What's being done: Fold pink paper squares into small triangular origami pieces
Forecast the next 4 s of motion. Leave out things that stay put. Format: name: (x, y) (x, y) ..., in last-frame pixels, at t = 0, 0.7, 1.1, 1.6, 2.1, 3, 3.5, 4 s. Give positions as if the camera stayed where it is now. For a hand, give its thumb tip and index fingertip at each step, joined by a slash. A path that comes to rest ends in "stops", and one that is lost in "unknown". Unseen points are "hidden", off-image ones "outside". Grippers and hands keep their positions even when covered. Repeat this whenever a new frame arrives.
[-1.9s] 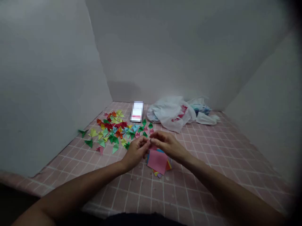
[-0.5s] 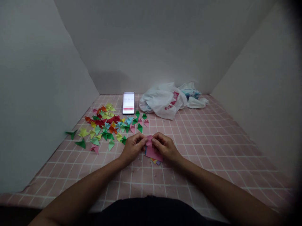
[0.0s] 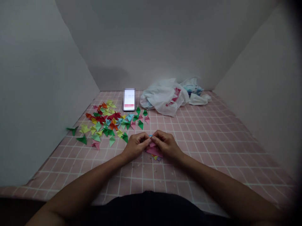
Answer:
small pink folded origami paper: (151, 143) (151, 135) stops
left hand: (153, 139)/(150, 143) (150, 135)/(148, 133) (149, 137)/(146, 133) (148, 137)/(146, 135) (151, 138)/(150, 134) (151, 140)/(149, 135) (148, 134)/(147, 134) (148, 135)/(146, 134)
right hand: (152, 138)/(154, 143) (153, 134)/(154, 141) (152, 135)/(153, 137) (153, 137)/(153, 131) (154, 133)/(154, 135) (153, 134)/(152, 135) (152, 139)/(150, 134) (152, 138)/(151, 129)

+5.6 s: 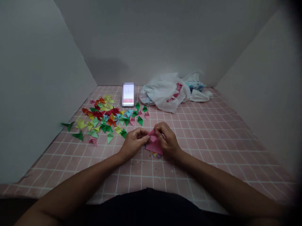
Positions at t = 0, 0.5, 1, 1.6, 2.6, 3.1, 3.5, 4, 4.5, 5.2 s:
right hand: (156, 131)/(156, 136) (154, 131)/(153, 134) (152, 133)/(152, 135) (153, 133)/(154, 136) (153, 134)/(154, 137) (152, 132)/(155, 128) (153, 130)/(154, 133) (152, 134)/(154, 136) stops

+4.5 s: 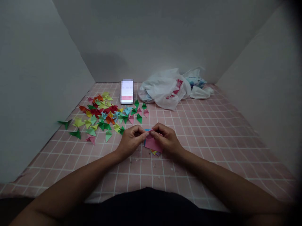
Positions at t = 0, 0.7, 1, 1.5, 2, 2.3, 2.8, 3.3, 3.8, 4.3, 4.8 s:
left hand: (149, 134)/(144, 137) (149, 133)/(146, 139) (150, 133)/(146, 136) (151, 134)/(145, 138) (151, 133)/(146, 135) (149, 131)/(144, 135) (154, 136)/(149, 137) (155, 136)/(148, 140) (151, 133)/(146, 137) (152, 133)/(145, 135) (154, 137)/(148, 139)

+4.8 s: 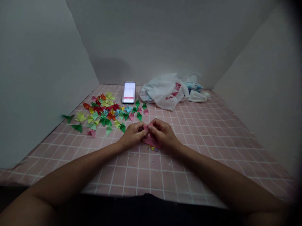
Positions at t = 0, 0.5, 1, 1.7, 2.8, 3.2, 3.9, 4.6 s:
left hand: (153, 130)/(147, 134) (148, 125)/(144, 131) (150, 128)/(145, 134) (151, 128)/(146, 132) (148, 125)/(143, 123) (149, 126)/(144, 127) (149, 125)/(144, 126) (149, 128)/(145, 121)
right hand: (148, 126)/(150, 131) (149, 124)/(152, 129) (149, 125)/(152, 132) (151, 121)/(154, 131) (151, 122)/(153, 127) (152, 121)/(154, 122) (151, 123)/(154, 124) (150, 127)/(152, 127)

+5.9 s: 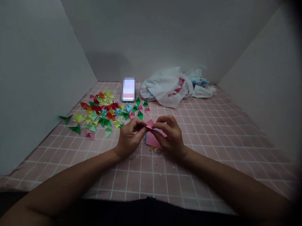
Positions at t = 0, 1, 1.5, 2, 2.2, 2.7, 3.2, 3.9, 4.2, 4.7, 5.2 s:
small pink folded origami paper: (150, 125) (151, 123) (152, 123) (152, 127) (151, 128) (150, 130) (149, 132) (150, 133) (149, 131) (148, 127) (148, 126)
right hand: (153, 129)/(151, 128) (153, 127)/(155, 128) (154, 125)/(156, 128) (153, 124)/(155, 125) (154, 125)/(155, 128) (152, 128)/(154, 130) (152, 130)/(152, 130) (154, 131)/(153, 134) (153, 130)/(153, 128) (152, 128)/(153, 124) (152, 127)/(154, 123)

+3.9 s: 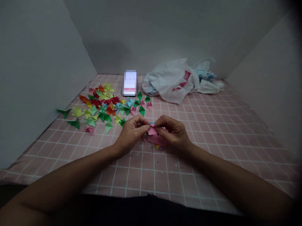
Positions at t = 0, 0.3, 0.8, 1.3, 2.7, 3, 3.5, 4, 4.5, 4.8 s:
small pink folded origami paper: (152, 130) (152, 128) (150, 123) (151, 122) (152, 129) stops
left hand: (152, 127)/(148, 126) (153, 125)/(149, 124) (147, 126)/(148, 118) (147, 125)/(150, 121) (152, 125)/(150, 127) stops
right hand: (156, 128)/(155, 131) (155, 126)/(156, 124) (155, 124)/(156, 121) (155, 124)/(157, 119) (155, 127)/(155, 128) (155, 128)/(153, 132) (153, 125)/(157, 120) (154, 126)/(155, 125) (154, 126)/(154, 127) (153, 125)/(156, 124)

